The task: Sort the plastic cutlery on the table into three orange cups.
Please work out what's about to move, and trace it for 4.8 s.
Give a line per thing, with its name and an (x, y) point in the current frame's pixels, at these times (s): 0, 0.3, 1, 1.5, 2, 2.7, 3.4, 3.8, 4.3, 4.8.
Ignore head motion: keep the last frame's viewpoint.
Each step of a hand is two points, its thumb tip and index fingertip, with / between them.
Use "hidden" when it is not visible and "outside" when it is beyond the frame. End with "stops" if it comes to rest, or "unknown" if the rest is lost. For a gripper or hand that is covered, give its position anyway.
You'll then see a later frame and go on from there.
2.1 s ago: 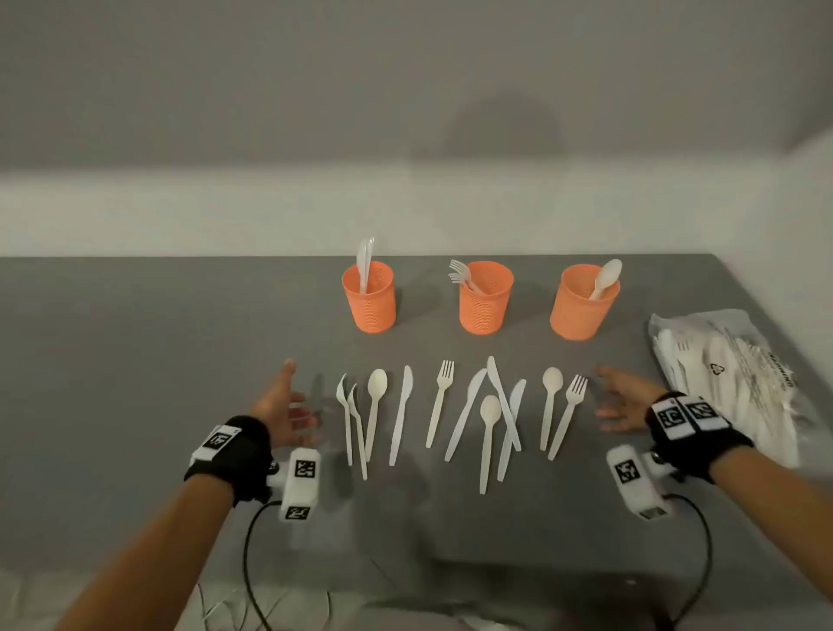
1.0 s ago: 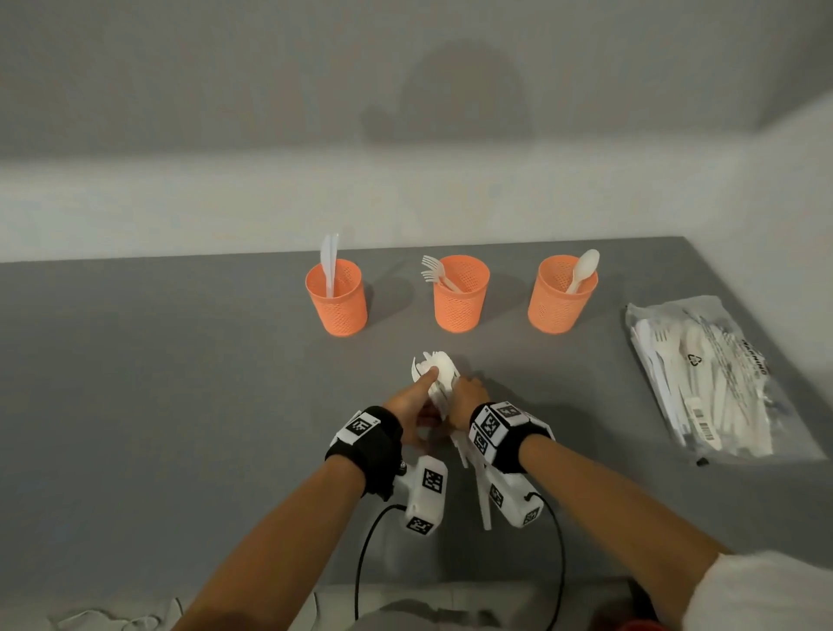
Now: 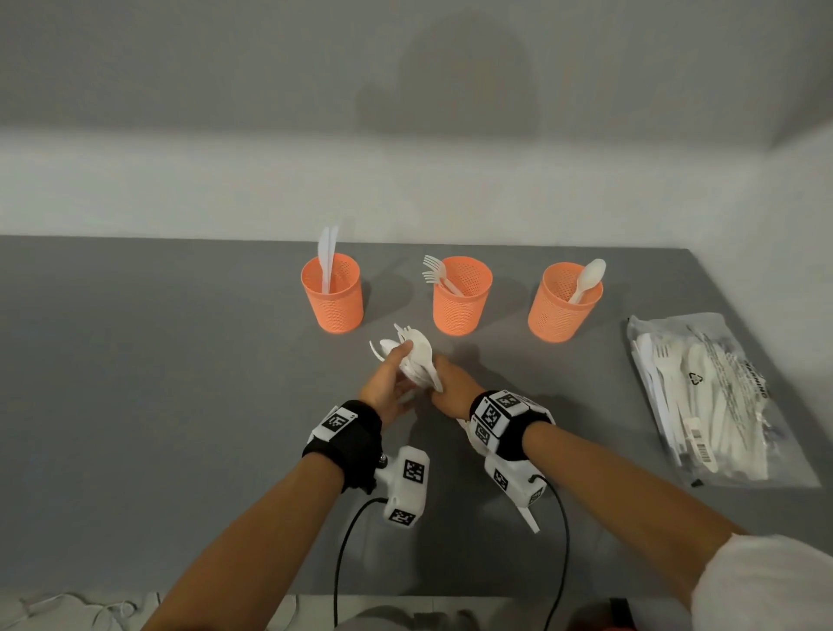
bunch of white plastic cutlery: (424, 372) (440, 325) (563, 398) (497, 400) (464, 341) (434, 306) (437, 317) (447, 321) (435, 328) (459, 312)
white plastic spoon: (514, 501) (514, 501) (513, 489) (492, 420) hidden hidden hidden hidden hidden hidden
left hand: (413, 343)/(425, 360) (436, 311)/(431, 307) (490, 468)/(501, 463) (444, 408)/(459, 403) (397, 347)/(401, 333) (429, 349)/(454, 345) (429, 332)/(445, 360) (462, 383)/(466, 369) (462, 377)/(459, 390) (459, 306)/(446, 311)
right hand: (432, 391)/(420, 355) (412, 340)/(417, 320) (530, 387)/(535, 391) (462, 396)/(458, 399) (434, 340)/(441, 332) (398, 307)/(408, 289) (393, 327)/(401, 307) (417, 313)/(425, 322) (402, 333)/(397, 347) (435, 324)/(440, 317)

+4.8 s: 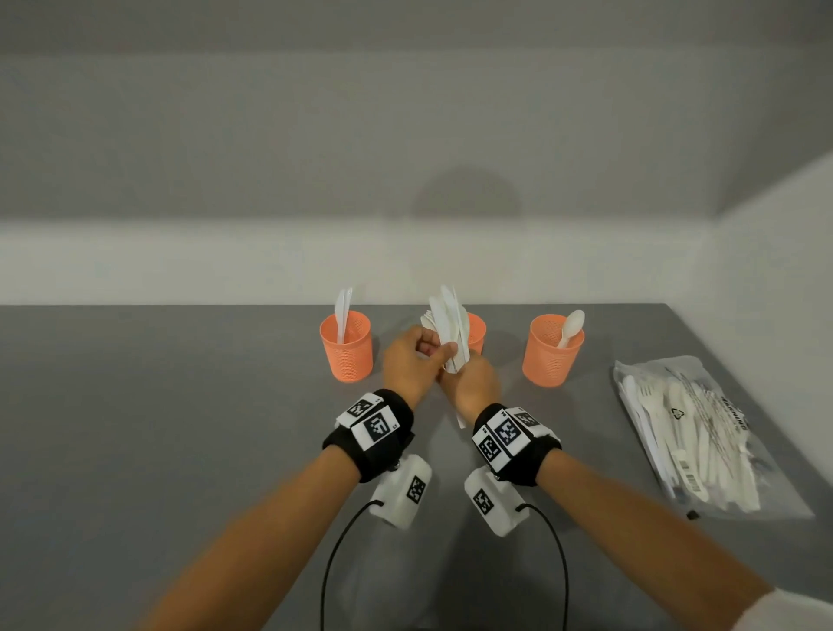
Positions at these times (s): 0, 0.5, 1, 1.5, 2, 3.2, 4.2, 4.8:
bunch of white plastic cutlery: (454, 351) (456, 359) (457, 358) (465, 376) (456, 379) (460, 360) (458, 364) (452, 355)
bunch of white plastic knives: hidden (410, 302) (417, 299) (377, 282) (384, 331) (382, 345) (405, 306) (385, 299)
left hand: (453, 343)/(442, 346) (434, 307)/(427, 314) (426, 294)/(421, 305) (371, 258)/(392, 277) (415, 313)/(419, 321) (411, 326)/(401, 339) (421, 286)/(416, 286) (387, 269)/(401, 283)
right hand: (434, 361)/(438, 357) (448, 372)/(460, 359) (446, 368)/(462, 349) (436, 377)/(446, 381) (430, 383)/(416, 377) (455, 370)/(460, 347) (446, 371)/(449, 352) (437, 362)/(435, 365)

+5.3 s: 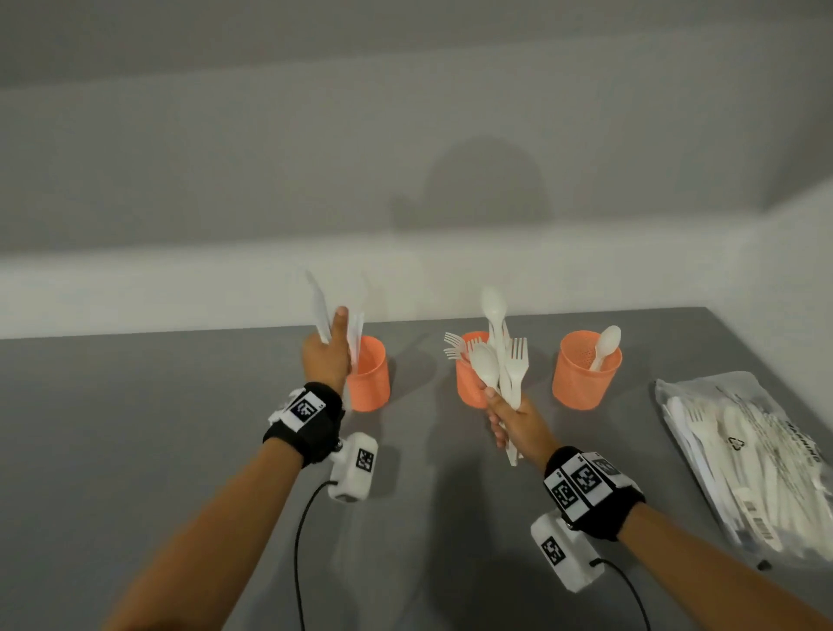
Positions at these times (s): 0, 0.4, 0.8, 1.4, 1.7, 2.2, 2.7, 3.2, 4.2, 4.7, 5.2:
bunch of white plastic cutlery: (505, 384) (528, 382) (510, 384) (474, 400) (465, 412) (493, 423) (496, 407) (494, 427) (497, 431) (492, 427) (497, 433)
bunch of white plastic knives: (325, 333) (327, 305) (343, 339) (345, 354) stops
bunch of white plastic forks: hidden hidden hidden hidden hidden hidden hidden (441, 416) (433, 386) (429, 403) (438, 376)
left hand: (342, 307)/(343, 347) (340, 281)/(349, 310) (352, 314)/(343, 312) (455, 335)/(454, 328) (455, 311)/(458, 296) (496, 376)/(492, 345) (486, 383)/(476, 401) (469, 388)/(458, 412) (453, 377)/(452, 374) (423, 388)/(436, 394) (474, 373)/(471, 382)
right hand: (484, 388)/(482, 398) (506, 387)/(498, 391) (487, 385)/(481, 394) (443, 407)/(438, 408) (443, 425)/(434, 424) (465, 413)/(464, 417) (454, 410)/(469, 391) (473, 396)/(463, 415) (474, 406)/(463, 425) (467, 417)/(458, 421) (469, 419)/(465, 417)

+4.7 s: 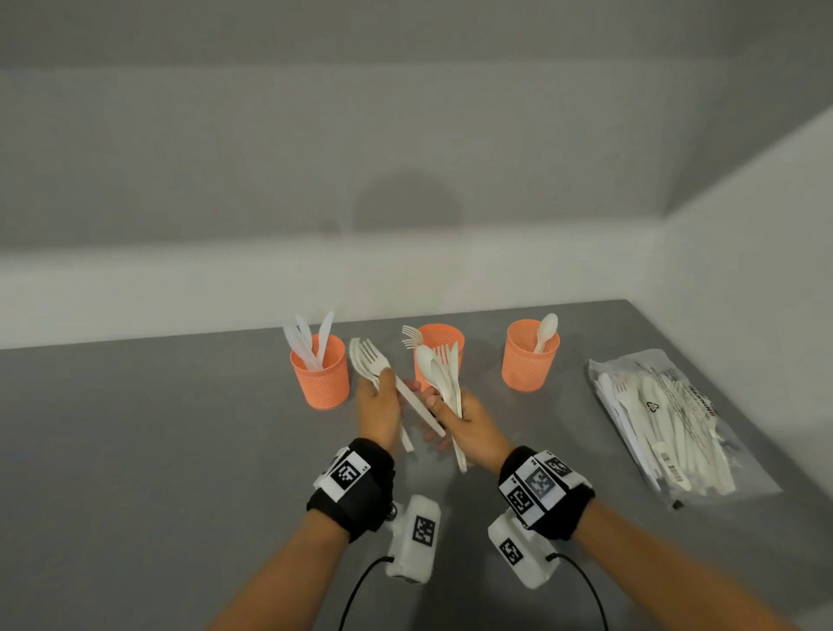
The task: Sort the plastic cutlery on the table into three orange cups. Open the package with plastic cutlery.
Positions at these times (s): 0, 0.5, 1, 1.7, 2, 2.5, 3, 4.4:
bunch of white plastic cutlery: (450, 403) (455, 408) (464, 404) (478, 411) (495, 400) (567, 287) (535, 318) (538, 335)
bunch of white plastic forks: (391, 388) (400, 359) (386, 353) (401, 390) (450, 369) (420, 288) (428, 325) (438, 336)
left hand: (385, 370)/(398, 375) (432, 351)/(430, 359) (400, 341)/(400, 347) (416, 360)/(420, 377) (481, 355)/(476, 368) (419, 251)/(439, 287) (448, 310)/(441, 314) unknown
right hand: (427, 394)/(419, 399) (430, 395)/(426, 394) (446, 379)/(440, 391) (464, 383)/(454, 409) (465, 399)/(472, 403) (550, 262)/(559, 289) (513, 309)/(523, 322) unknown

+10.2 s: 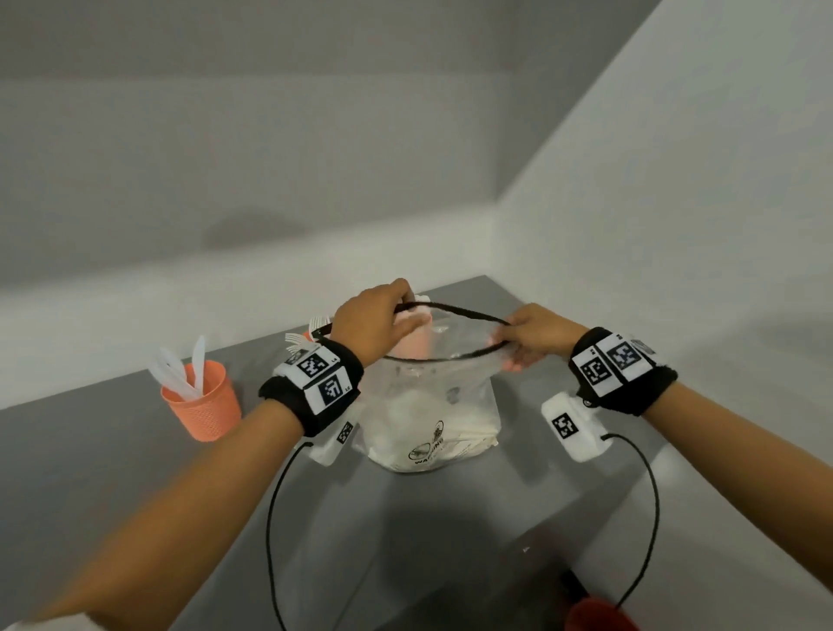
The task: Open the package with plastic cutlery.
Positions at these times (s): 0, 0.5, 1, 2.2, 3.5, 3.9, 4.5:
clear zip bag of plastic cutlery: (427, 393) (432, 410) (434, 411) (444, 450) (439, 447) (437, 446) (437, 462)
left hand: (425, 310)/(408, 301) (361, 368)/(377, 361) (396, 395)/(406, 399) (382, 420)/(396, 438) (378, 468)/(384, 458) (391, 433)/(400, 446) (398, 414)/(398, 435)
right hand: (489, 338)/(489, 345) (482, 366)/(472, 369) (493, 347)/(493, 347) (492, 402)/(487, 414) (507, 451)/(489, 438) (503, 439)/(488, 438) (471, 422)/(473, 447)

